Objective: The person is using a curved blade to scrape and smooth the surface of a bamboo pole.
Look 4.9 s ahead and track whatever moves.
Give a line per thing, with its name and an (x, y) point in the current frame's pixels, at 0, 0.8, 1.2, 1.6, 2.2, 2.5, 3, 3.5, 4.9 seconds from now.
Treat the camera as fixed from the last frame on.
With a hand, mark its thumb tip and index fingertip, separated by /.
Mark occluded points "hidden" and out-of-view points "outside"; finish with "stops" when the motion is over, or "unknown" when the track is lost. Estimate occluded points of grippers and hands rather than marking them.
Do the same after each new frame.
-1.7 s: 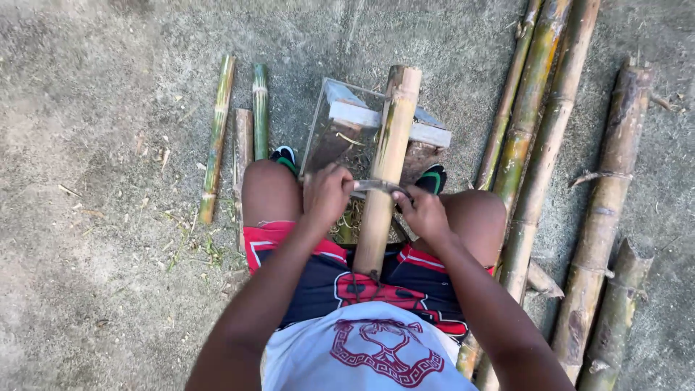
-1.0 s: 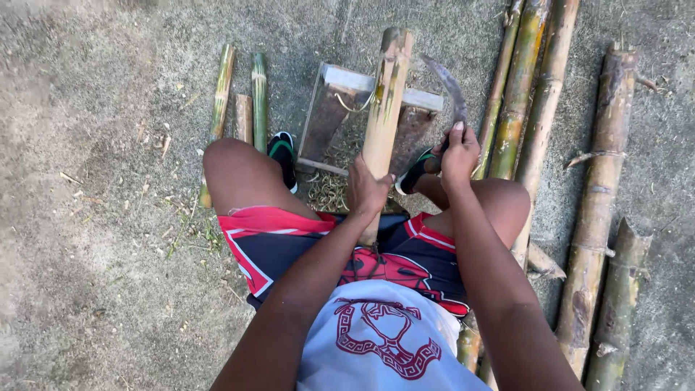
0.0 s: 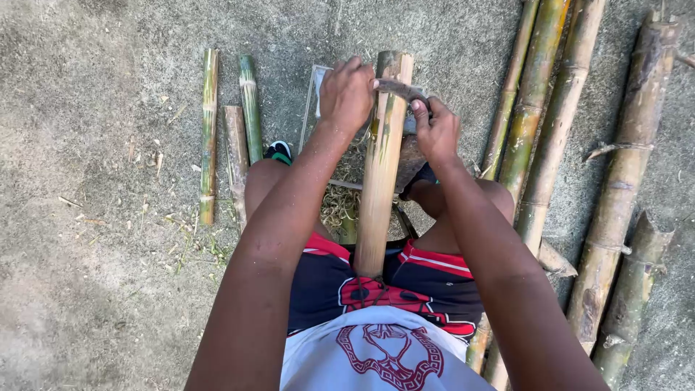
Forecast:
curved sickle blade: (404, 91) (402, 142) (406, 91) (401, 134) (404, 92) (399, 102) (393, 169) (395, 147) (407, 48)
left hand: (371, 81)/(370, 79) (365, 139)/(362, 145) (375, 90)/(367, 89) (371, 128)/(363, 128) (375, 87)/(370, 92) (373, 95)/(363, 96) (361, 157)/(353, 161) (363, 143)/(356, 142) (376, 49)/(370, 50)
right hand: (414, 100)/(422, 112) (419, 150)/(419, 156) (417, 104)/(428, 110) (414, 143)/(427, 150) (416, 106)/(425, 115) (413, 114)/(427, 122) (404, 181)/(414, 187) (407, 157)/(415, 162) (421, 57)/(436, 69)

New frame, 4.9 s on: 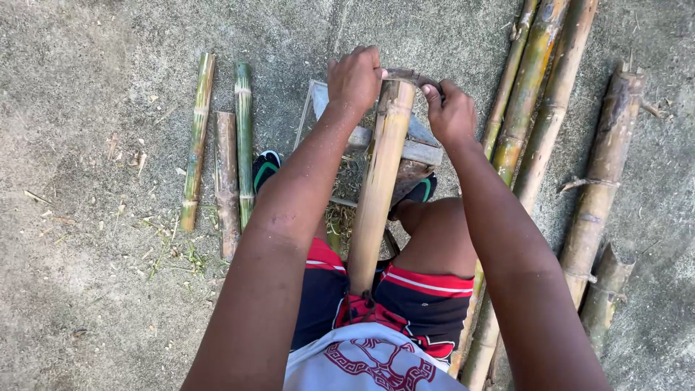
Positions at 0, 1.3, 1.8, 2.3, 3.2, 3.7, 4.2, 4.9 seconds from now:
curved sickle blade: (412, 76) (406, 109) (427, 135) (454, 123) (419, 73) (416, 74) (409, 108) (422, 76)
left hand: (381, 73)/(375, 74) (379, 103)/(374, 103) (389, 217)/(361, 192) (391, 227)/(357, 198) (383, 66)/(378, 66) (380, 68)/(375, 70) (370, 101)/(370, 103) (385, 68)/(383, 70)
right hand: (425, 86)/(437, 99) (426, 121)/(434, 134) (441, 158)/(435, 176) (466, 153)/(453, 165) (432, 84)/(439, 98) (433, 92)/(438, 103) (430, 122)/(434, 138) (437, 88)/(440, 97)

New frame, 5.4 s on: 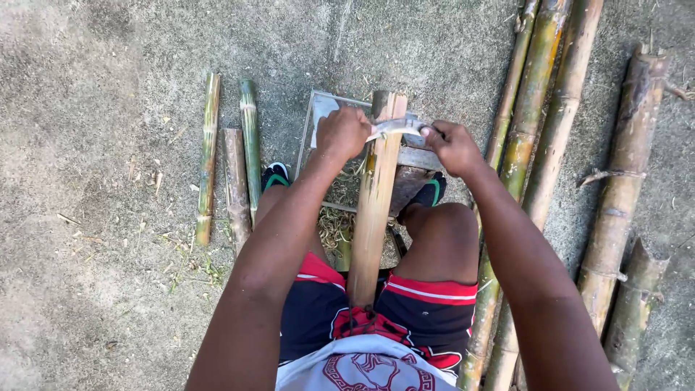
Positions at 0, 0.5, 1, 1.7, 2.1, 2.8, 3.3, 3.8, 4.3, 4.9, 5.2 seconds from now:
curved sickle blade: (404, 125) (410, 86) (405, 124) (413, 95) (399, 128) (398, 132) (394, 133) (383, 187) (395, 117) (392, 125) (396, 134)
left hand: (370, 126)/(366, 130) (373, 83)/(371, 85) (365, 131)/(366, 136) (379, 96)/(374, 99) (365, 126)/(364, 129) (361, 126)/(359, 130) (361, 128)/(360, 130) (349, 182)/(348, 189) (363, 111)/(359, 106) (361, 120)/(357, 117) (358, 122)/(356, 120)
right hand: (422, 134)/(427, 146) (423, 96)/(428, 104) (425, 126)/(428, 134) (430, 104)/(437, 112) (423, 140)/(433, 150) (413, 147)/(423, 155) (414, 146)/(422, 150) (406, 195)/(409, 183) (412, 129)/(420, 139) (411, 141)/(415, 149) (411, 148)/(411, 152)

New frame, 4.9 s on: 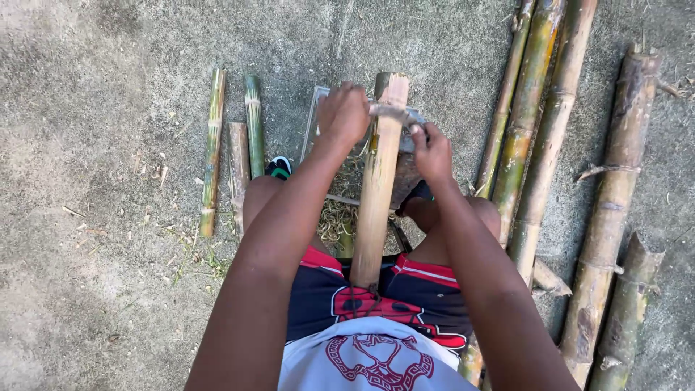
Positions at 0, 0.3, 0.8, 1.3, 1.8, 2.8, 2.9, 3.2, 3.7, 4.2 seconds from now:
curved sickle blade: (396, 112) (400, 121) (407, 118) (400, 133) (399, 110) (393, 211) (394, 180) (396, 139) (387, 218) (389, 171)
left hand: (366, 106)/(362, 104) (364, 108)/(362, 107) (380, 90)/(384, 89) (373, 111)/(371, 111) (369, 109)/(367, 112) (359, 216)/(356, 218) (361, 180)/(359, 184) (367, 134)/(360, 135) (358, 220)/(354, 224) (357, 168)/(352, 171)
right hand: (415, 126)/(418, 135) (415, 134)/(415, 138) (414, 136)/(410, 142) (415, 152)/(418, 158) (419, 124)/(428, 132) (413, 218)/(413, 212) (416, 190)/(417, 184) (413, 150)/(420, 155) (407, 226)/(409, 225) (406, 182)/(409, 180)

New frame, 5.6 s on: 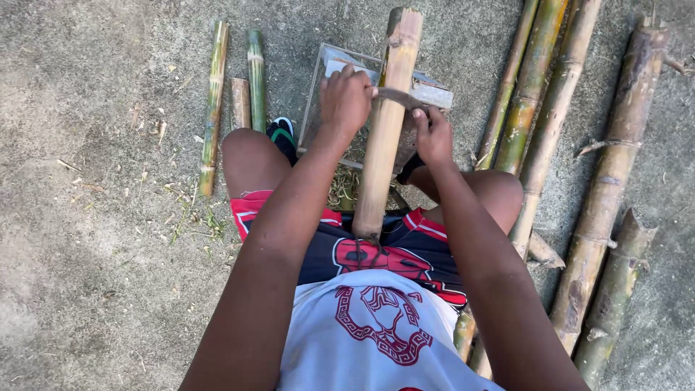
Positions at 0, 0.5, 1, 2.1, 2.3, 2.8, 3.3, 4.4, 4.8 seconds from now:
curved sickle blade: (403, 98) (392, 168) (432, 114) (407, 59) (408, 47) (401, 103) (410, 77) (412, 56) (411, 69)
left hand: (375, 91)/(367, 92) (365, 169)/(356, 170) (391, 174)/(385, 165) (377, 57)/(373, 51) (379, 42)/(375, 38) (368, 99)/(364, 102) (372, 73)/(371, 78) (380, 52)/(378, 55) (379, 58)/(377, 62)
right hand: (416, 112)/(418, 117) (408, 175)/(411, 181) (444, 145)/(429, 154) (425, 70)/(431, 83) (426, 58)/(433, 68) (417, 117)/(425, 123) (426, 89)/(432, 100) (429, 66)/(438, 78) (431, 81)/(436, 89)

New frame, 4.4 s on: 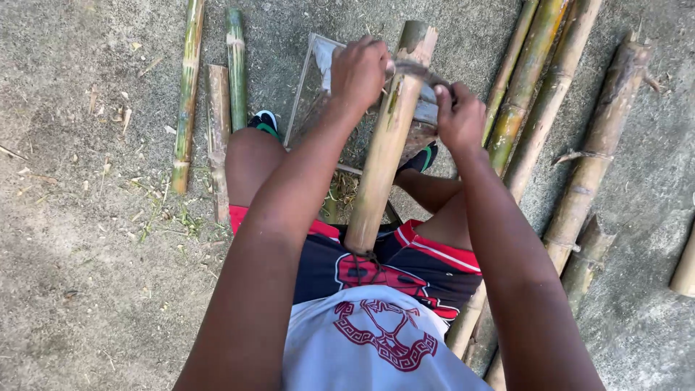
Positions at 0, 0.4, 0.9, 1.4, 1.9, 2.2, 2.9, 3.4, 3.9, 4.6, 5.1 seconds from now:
curved sickle blade: (420, 73) (418, 87) (400, 169) (427, 64) (416, 126) (416, 134) (429, 162) (455, 131) (408, 120) (402, 133) (419, 81)
left hand: (385, 64)/(383, 66) (384, 70)/(381, 75) (362, 163)/(362, 166) (393, 52)/(390, 52) (383, 112)/(380, 112) (381, 118)/(379, 117) (357, 149)/(351, 140) (398, 177)/(369, 156) (374, 116)/(373, 104) (369, 121)/(365, 125) (391, 67)/(382, 65)
right hand: (438, 87)/(446, 99) (439, 103)/(442, 110) (423, 174)/(430, 181) (444, 82)/(451, 96) (432, 143)/(441, 154) (429, 152)/(438, 164) (447, 191)/(437, 201) (460, 170)/(447, 177) (422, 136)/(422, 143) (419, 149)/(423, 153) (432, 97)/(432, 109)

